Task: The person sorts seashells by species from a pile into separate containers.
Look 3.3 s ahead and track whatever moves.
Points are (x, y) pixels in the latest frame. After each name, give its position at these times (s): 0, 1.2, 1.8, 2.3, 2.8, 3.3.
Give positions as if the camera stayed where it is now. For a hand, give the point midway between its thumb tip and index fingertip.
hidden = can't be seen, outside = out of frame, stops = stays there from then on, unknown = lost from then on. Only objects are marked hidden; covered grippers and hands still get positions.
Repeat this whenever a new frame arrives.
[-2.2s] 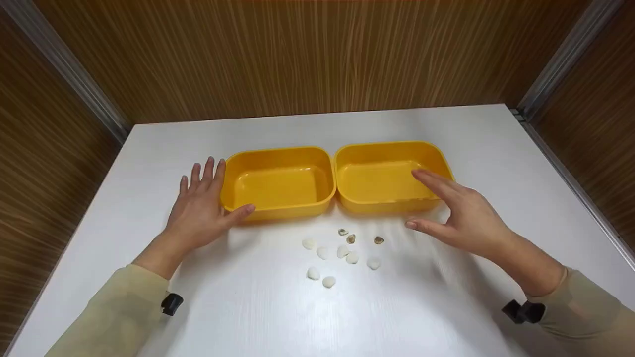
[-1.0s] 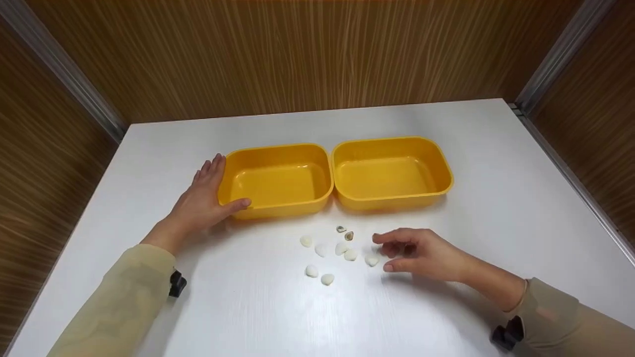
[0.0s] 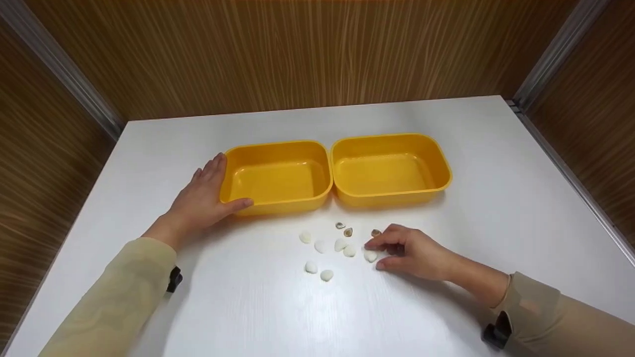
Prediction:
white seashell: (370, 256) (374, 259) (377, 252) (362, 214) (318, 178) (287, 167)
right hand: (377, 256) (379, 261) (382, 253) (367, 216) (326, 180) (292, 166)

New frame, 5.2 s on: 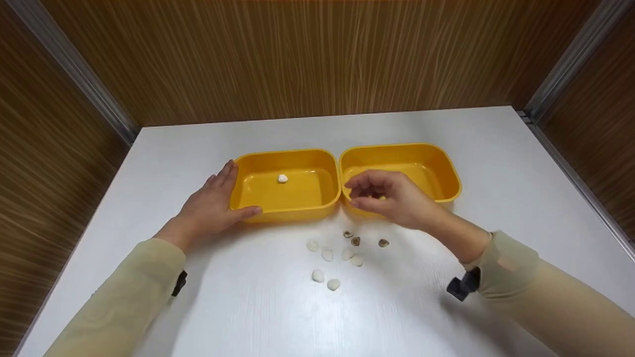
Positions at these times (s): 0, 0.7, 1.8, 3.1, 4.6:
right hand: (354, 196) (370, 257) (364, 259) stops

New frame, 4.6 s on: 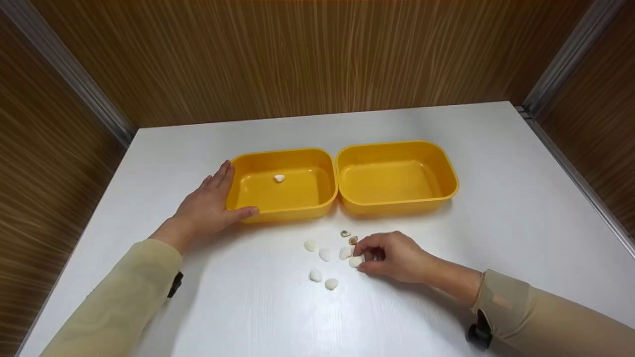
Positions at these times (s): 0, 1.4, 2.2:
white seashell: (355, 261) (360, 258) (325, 197)
right hand: (363, 262) (367, 257) (332, 196)

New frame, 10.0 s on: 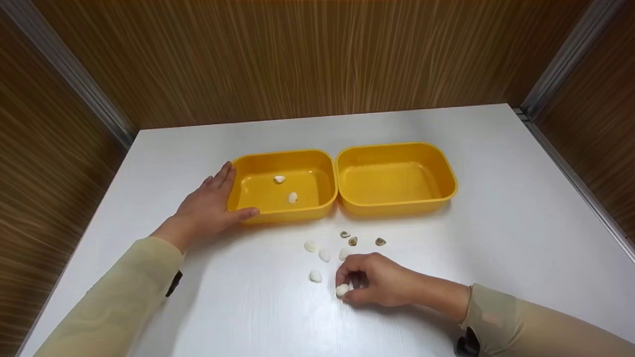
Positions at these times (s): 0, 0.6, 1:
white seashell: (342, 290) (343, 268) hidden
right hand: (348, 292) (349, 267) unknown

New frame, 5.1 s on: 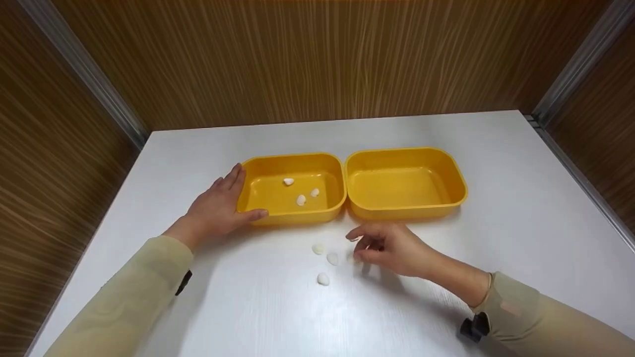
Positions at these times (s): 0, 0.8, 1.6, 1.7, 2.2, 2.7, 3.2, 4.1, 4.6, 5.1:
white seashell: (351, 257) (351, 257) (351, 257) (351, 257) (353, 257) (352, 260) (355, 264) (358, 268) (361, 269) (360, 261)
right hand: (358, 247) (360, 261) (359, 260) (359, 260) (359, 260) (359, 261) (361, 264) (367, 268) (369, 270) (369, 260)

